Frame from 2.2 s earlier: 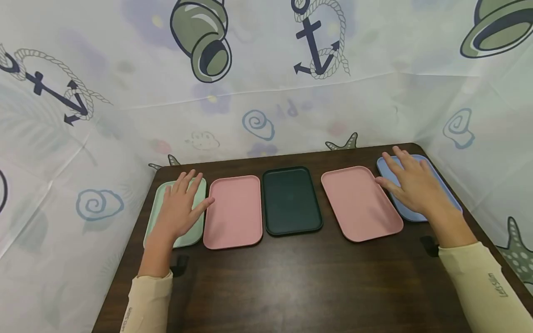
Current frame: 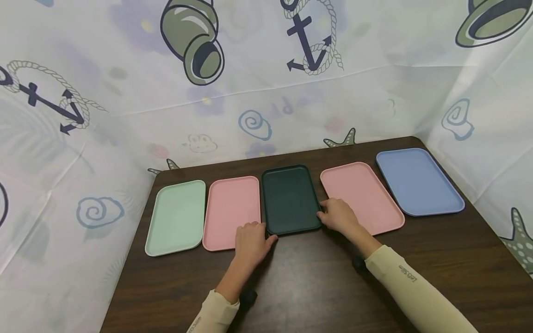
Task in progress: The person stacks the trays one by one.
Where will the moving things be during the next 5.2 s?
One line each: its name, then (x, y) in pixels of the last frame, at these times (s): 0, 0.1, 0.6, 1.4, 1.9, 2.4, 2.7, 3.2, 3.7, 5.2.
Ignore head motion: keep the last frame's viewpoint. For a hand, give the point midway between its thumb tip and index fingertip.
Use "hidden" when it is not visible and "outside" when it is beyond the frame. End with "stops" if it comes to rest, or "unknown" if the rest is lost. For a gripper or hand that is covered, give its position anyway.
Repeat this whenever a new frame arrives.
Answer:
pink tray: (361, 199) (361, 199) (361, 199) (361, 199) (361, 199) (361, 199) (361, 199) (361, 199) (362, 201) (348, 207)
left hand: (263, 236) (264, 236) (264, 233) (264, 225) (263, 226) (279, 220) (310, 237) (337, 240) (346, 241) (314, 234)
right hand: (312, 207) (312, 208) (314, 207) (312, 199) (312, 202) (351, 208) (395, 219) (399, 223) (395, 221) (372, 242)

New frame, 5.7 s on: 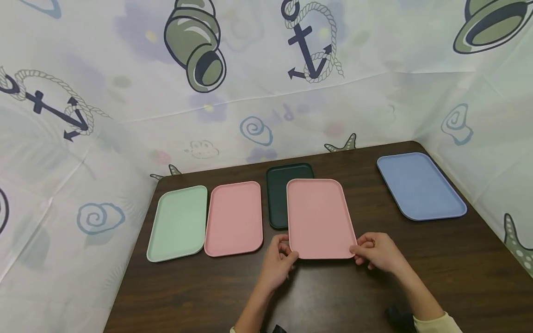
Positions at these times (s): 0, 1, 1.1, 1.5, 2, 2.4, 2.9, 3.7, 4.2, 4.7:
pink tray: (320, 218) (299, 218) (299, 217) (297, 212) (295, 206) (295, 202) (296, 197) (295, 195) stops
left hand: (287, 244) (268, 247) (268, 246) (271, 241) (270, 235) (271, 230) (270, 224) (270, 220) stops
right hand: (345, 249) (323, 243) (322, 242) (320, 237) (318, 230) (318, 223) (317, 218) (315, 213) (316, 212) (314, 208)

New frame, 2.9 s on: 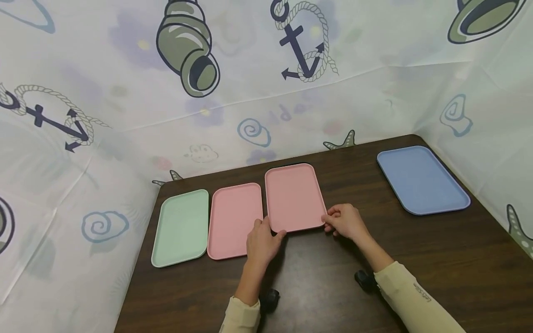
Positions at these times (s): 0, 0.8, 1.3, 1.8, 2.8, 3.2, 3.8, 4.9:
left hand: (270, 225) (270, 221) (269, 220) (269, 217) (265, 222) (240, 237) (202, 253) (201, 255)
right hand: (317, 217) (315, 213) (315, 212) (314, 208) (316, 211) (309, 214) (265, 242) (253, 242)

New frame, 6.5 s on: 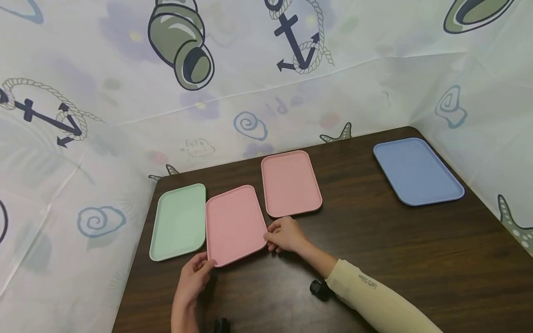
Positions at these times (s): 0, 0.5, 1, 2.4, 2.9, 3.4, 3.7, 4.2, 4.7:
pink tray: (236, 225) (236, 225) (268, 227) (298, 217) (296, 210) (296, 205) (295, 202) (294, 197) (293, 192)
left hand: (208, 255) (209, 260) (239, 263) (268, 247) (266, 240) (265, 233) (265, 229) (264, 222) (263, 217)
right hand: (259, 235) (264, 238) (297, 247) (325, 236) (322, 230) (321, 223) (320, 219) (317, 213) (316, 207)

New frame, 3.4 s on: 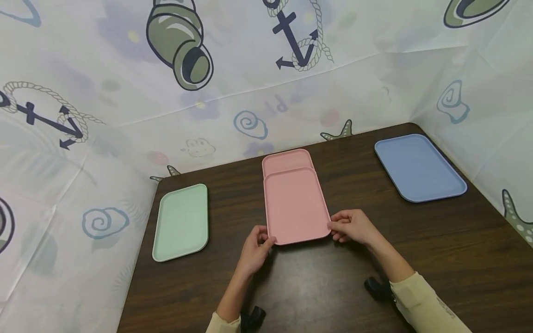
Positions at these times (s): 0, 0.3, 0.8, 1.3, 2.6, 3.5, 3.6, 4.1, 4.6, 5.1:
pink tray: (297, 205) (296, 202) (295, 197) (294, 192) (292, 183) stops
left hand: (266, 234) (265, 229) (264, 222) (264, 217) (262, 207) (263, 205) (263, 205) (263, 206) (265, 210) (271, 221)
right hand: (322, 223) (321, 219) (318, 213) (317, 207) (314, 198) (314, 194) (314, 194) (313, 194) (312, 196) (322, 208)

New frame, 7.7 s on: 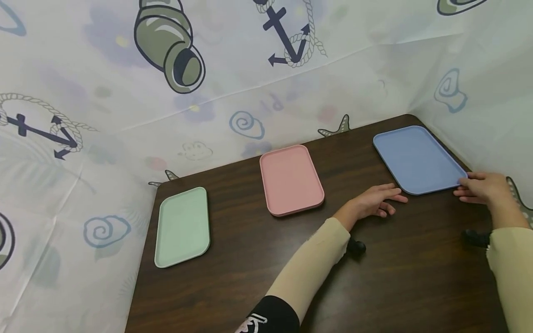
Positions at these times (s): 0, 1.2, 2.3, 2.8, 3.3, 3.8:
blue tray: hidden (422, 165) (382, 193) (336, 208) (305, 224) (304, 220)
left hand: (390, 186) (389, 187) (352, 224) (309, 246) (277, 262) (274, 254)

